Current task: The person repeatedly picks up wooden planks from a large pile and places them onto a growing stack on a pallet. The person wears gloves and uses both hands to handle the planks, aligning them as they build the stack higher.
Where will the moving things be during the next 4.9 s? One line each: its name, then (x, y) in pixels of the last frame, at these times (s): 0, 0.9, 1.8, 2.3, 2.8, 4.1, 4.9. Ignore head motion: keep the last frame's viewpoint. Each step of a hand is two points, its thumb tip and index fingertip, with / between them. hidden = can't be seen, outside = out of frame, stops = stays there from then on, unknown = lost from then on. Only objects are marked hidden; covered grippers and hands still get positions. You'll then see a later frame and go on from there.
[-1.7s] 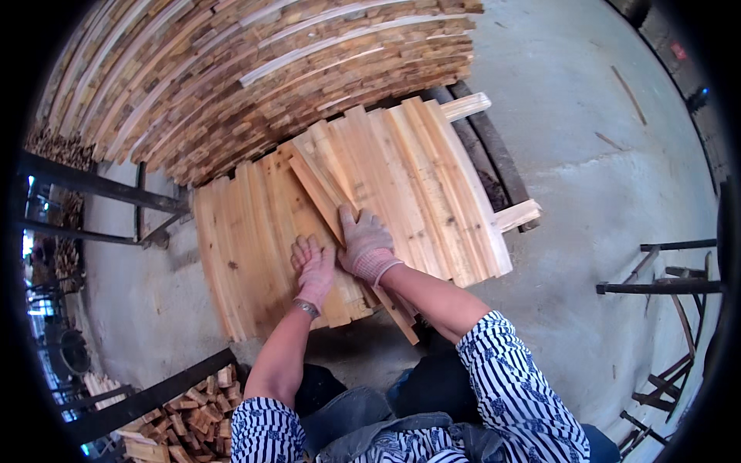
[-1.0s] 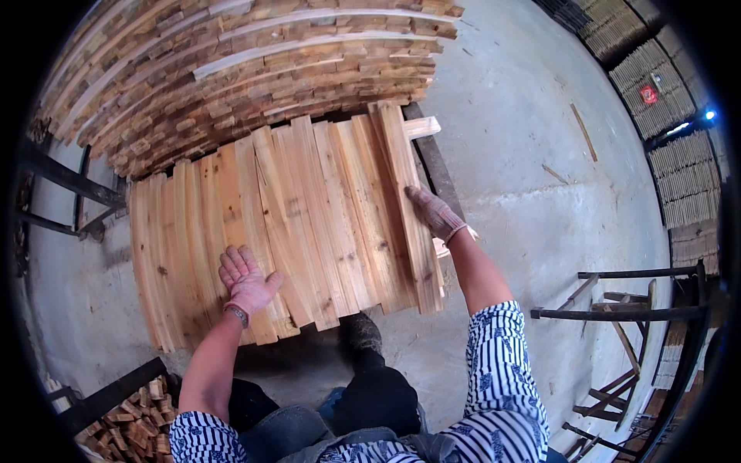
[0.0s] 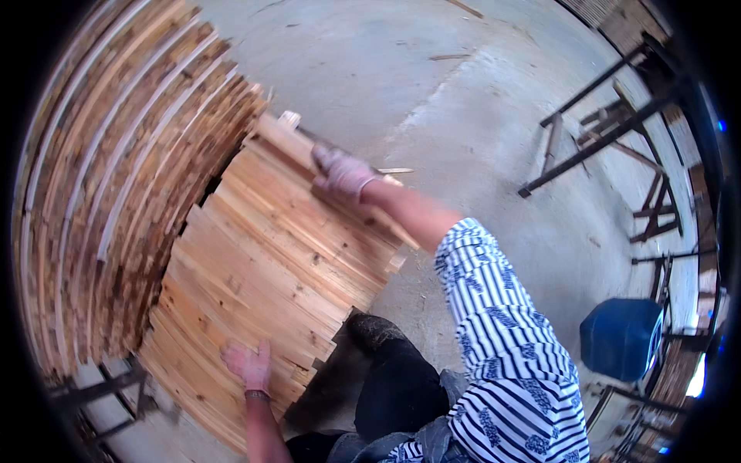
left hand: (264, 341)/(225, 339) (298, 442)/(270, 413) outside unknown
right hand: (317, 179)/(320, 155) (316, 217)/(310, 193) unknown

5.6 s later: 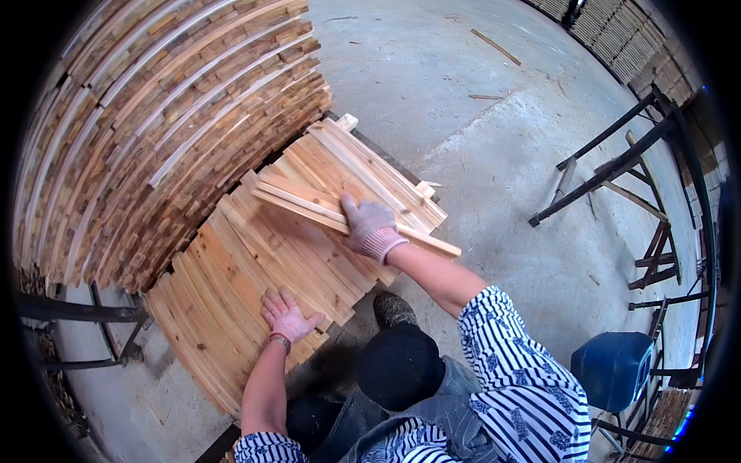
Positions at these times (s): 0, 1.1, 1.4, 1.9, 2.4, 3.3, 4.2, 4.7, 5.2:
bundle of wooden planks: (353, 218) (380, 166) (402, 141) (402, 150) hidden hidden hidden hidden hidden
narrow wooden plank: hidden hidden hidden hidden (418, 260) (383, 267) (288, 392) (289, 362) (292, 354)
left hand: (321, 316)/(279, 287) (316, 327)/(273, 296) (321, 332)/(279, 301) (325, 324)/(281, 294) (298, 314)/(273, 297) (289, 399)/(284, 386) (283, 379)/(294, 373) (272, 352)/(275, 339) (303, 345)/(301, 340)
right hand: (352, 237)/(350, 201) (373, 166)/(373, 139) (393, 146)/(390, 122) (390, 148)/(398, 127) (411, 242)/(413, 243) (384, 245)/(374, 258) (268, 365)/(262, 351) (275, 359)/(275, 346) (285, 347)/(283, 333)

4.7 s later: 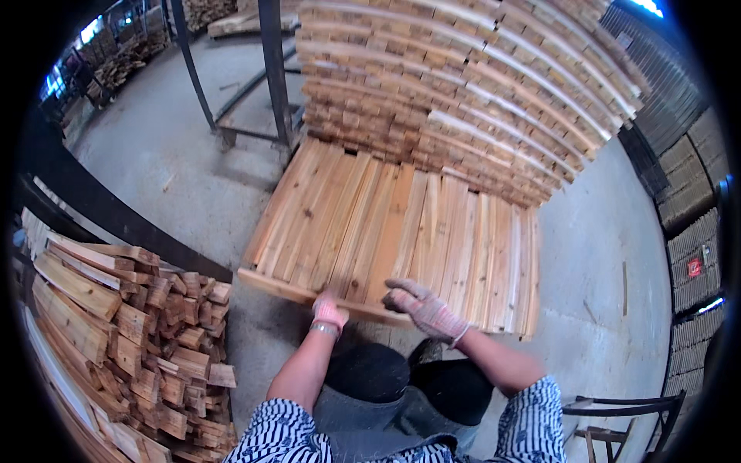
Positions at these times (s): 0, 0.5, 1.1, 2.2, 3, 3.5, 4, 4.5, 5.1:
narrow wooden plank: (326, 302) (330, 300) (323, 282) (295, 304) hidden hidden hidden hidden hidden
bundle of wooden planks: hidden hidden (64, 277) (89, 314) (350, 212) (421, 199) (405, 183) (387, 181) (411, 154)
left hand: (330, 283)/(339, 279) (349, 305)/(349, 301) (353, 300)/(354, 280) (289, 294)/(309, 282) (423, 314)/(410, 250) (434, 254)/(424, 207) (406, 215)/(407, 181) (391, 203)/(387, 176) (424, 212)/(417, 172)
right hand: (396, 295)/(389, 287) (411, 297)/(406, 288) (139, 290)/(95, 249) (171, 326)/(132, 201) (427, 335)/(424, 228) (396, 264)/(415, 204) (403, 244)/(409, 197) (396, 242)/(412, 201) (404, 235)/(432, 192)

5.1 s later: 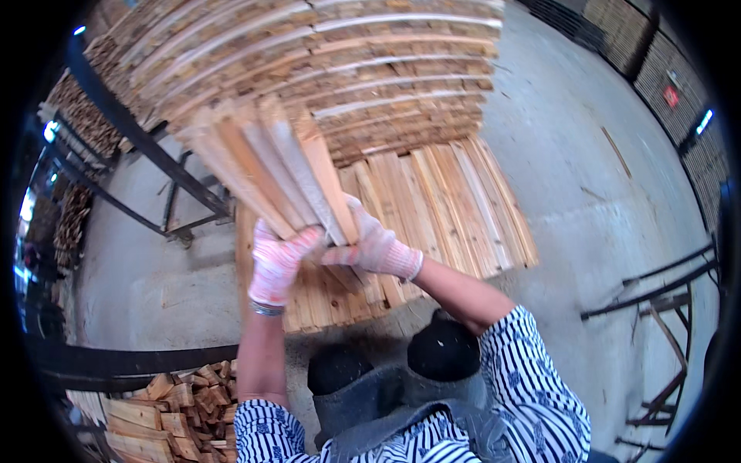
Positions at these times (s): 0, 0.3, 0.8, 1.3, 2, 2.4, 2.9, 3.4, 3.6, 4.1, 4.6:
bundle of wooden planks: (284, 185) (296, 215) (321, 241) (328, 301) (315, 313) (323, 311) (295, 303) (262, 401) stops
pale wooden plank: hidden hidden (448, 190) (463, 255) (466, 248) (482, 266) (449, 274) (468, 268) stops
bundle of wooden planks: outside outside outside outside outside outside outside outside outside outside (176, 448)
left hand: (317, 233)/(296, 199) (333, 249)/(316, 222) (316, 261)/(308, 229) (335, 296)/(338, 286) (313, 308)/(316, 301) (308, 319)/(313, 300) (326, 301)/(322, 284) (290, 317)/(250, 305) (275, 346)/(243, 341) (295, 367)/(259, 363) (275, 373)/(255, 358)
right hand: (318, 259)/(328, 201) (330, 271)/(335, 224) (471, 223)/(474, 195) (476, 272)/(468, 243) (484, 258)/(474, 232) (493, 271)/(475, 252) (471, 272)/(452, 255) (167, 241)/(152, 230) unknown

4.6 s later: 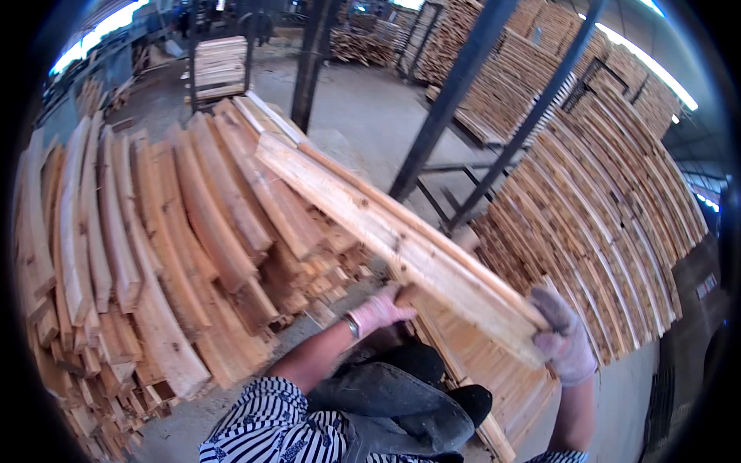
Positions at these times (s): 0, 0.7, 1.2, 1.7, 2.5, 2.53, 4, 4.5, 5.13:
bundle of wooden planks: (405, 243) (495, 200) (475, 207) (497, 186) (538, 211) (542, 209) (481, 288) (470, 287) (502, 292)
flat wooden plank: hidden (380, 230) (451, 360) (486, 367) (492, 314) (519, 299) (513, 361) (523, 367) (531, 361)
left hand: (416, 316)/(411, 295) (495, 247)/(507, 249) (490, 263)/(500, 256) (516, 303)/(515, 255) (527, 272)/(533, 234) (528, 267)/(533, 232) (486, 293)/(488, 293) (467, 290)/(479, 284) (495, 304)/(514, 287)
right hand: (533, 344)/(533, 295) (471, 343)/(493, 311) (438, 327)/(500, 308) (447, 309)/(510, 284) (489, 346)/(527, 323) (507, 345)/(543, 326) (516, 374)/(517, 358) (521, 363)/(520, 359) (519, 368)/(524, 366)

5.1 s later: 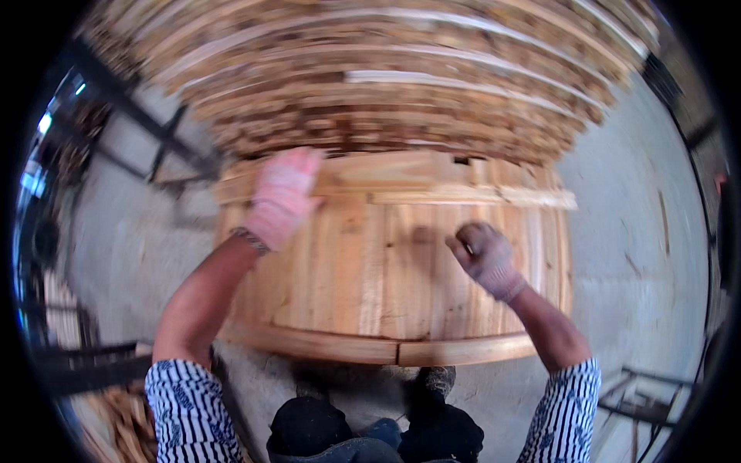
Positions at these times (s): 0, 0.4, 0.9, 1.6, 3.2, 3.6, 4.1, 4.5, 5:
pale wooden plank: (365, 170) (45, 209) (80, 334) (75, 374) (75, 374) (75, 374) hidden hidden hidden
bundle of wooden planks: hidden hidden (75, 343) (75, 343) (95, 349) (114, 366) (146, 349) (102, 215) (285, 175)
thin wooden slat: hidden hidden hidden hidden hidden hidden hidden (155, 128) (663, 283)
left hand: (316, 198)/(314, 151) (271, 393)/(155, 292) (182, 429)/(147, 405) (153, 407)/(119, 420) (122, 388)/(94, 389) (124, 382)/(130, 355) (188, 358)/(198, 326) (222, 356)/(210, 268) (316, 235)/(309, 163)
right hand: (451, 241)/(457, 230) (324, 371)/(334, 305) (175, 394)/(154, 346) (84, 328)/(97, 290) (104, 353)/(117, 323) (114, 385)/(131, 338) (284, 403)/(241, 329) (262, 304)/(274, 247) (585, 346)/(607, 336)

